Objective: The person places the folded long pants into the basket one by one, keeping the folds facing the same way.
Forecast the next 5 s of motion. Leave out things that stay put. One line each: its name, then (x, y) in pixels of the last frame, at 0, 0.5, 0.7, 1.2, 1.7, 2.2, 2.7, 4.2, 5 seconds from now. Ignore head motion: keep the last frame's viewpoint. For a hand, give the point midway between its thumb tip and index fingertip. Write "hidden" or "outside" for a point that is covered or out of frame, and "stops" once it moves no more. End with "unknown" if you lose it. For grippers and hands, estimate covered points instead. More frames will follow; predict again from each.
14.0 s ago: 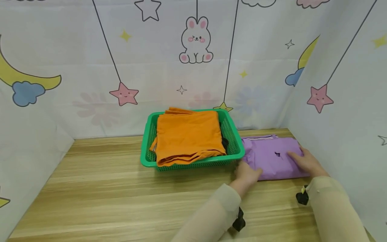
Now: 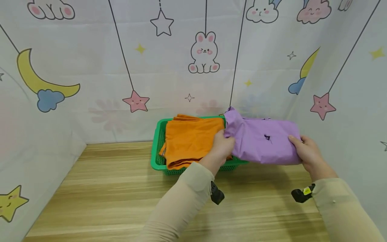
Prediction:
folded purple pants: (264, 141) (261, 140) (261, 140) (258, 138) (255, 137) (252, 137) (248, 137) (237, 135) (231, 134)
left hand: (227, 134) (225, 134) (225, 134) (222, 131) (220, 131) (216, 131) (212, 130) (201, 130) (196, 130)
right hand: (285, 135) (284, 134) (283, 134) (281, 132) (278, 132) (273, 132) (270, 131) (258, 128) (253, 127)

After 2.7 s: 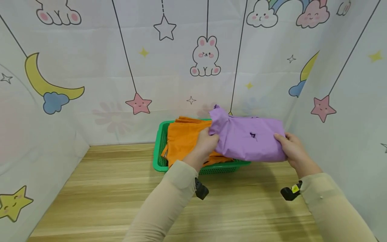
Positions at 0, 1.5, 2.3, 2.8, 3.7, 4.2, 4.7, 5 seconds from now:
folded purple pants: (249, 138) (238, 136) (232, 136) (227, 135) (220, 135) (217, 134) (213, 133) (209, 132)
left hand: (213, 132) (203, 131) (197, 131) (192, 131) (185, 131) (182, 132) (177, 132) (174, 132)
right hand: (270, 132) (259, 130) (254, 129) (249, 128) (242, 127) (239, 126) (235, 125) (232, 125)

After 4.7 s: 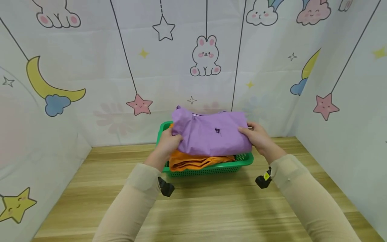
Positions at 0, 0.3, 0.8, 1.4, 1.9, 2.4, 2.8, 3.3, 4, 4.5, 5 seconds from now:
folded purple pants: (213, 133) (210, 133) (206, 133) (204, 135) (203, 136) (202, 137) (201, 137) stops
left hand: (178, 132) (175, 133) (171, 134) (169, 135) (168, 136) (167, 136) (167, 136) (167, 137) (167, 139) stops
right hand: (236, 125) (232, 125) (229, 125) (226, 127) (225, 128) (225, 128) (224, 129) (224, 130) (224, 132) stops

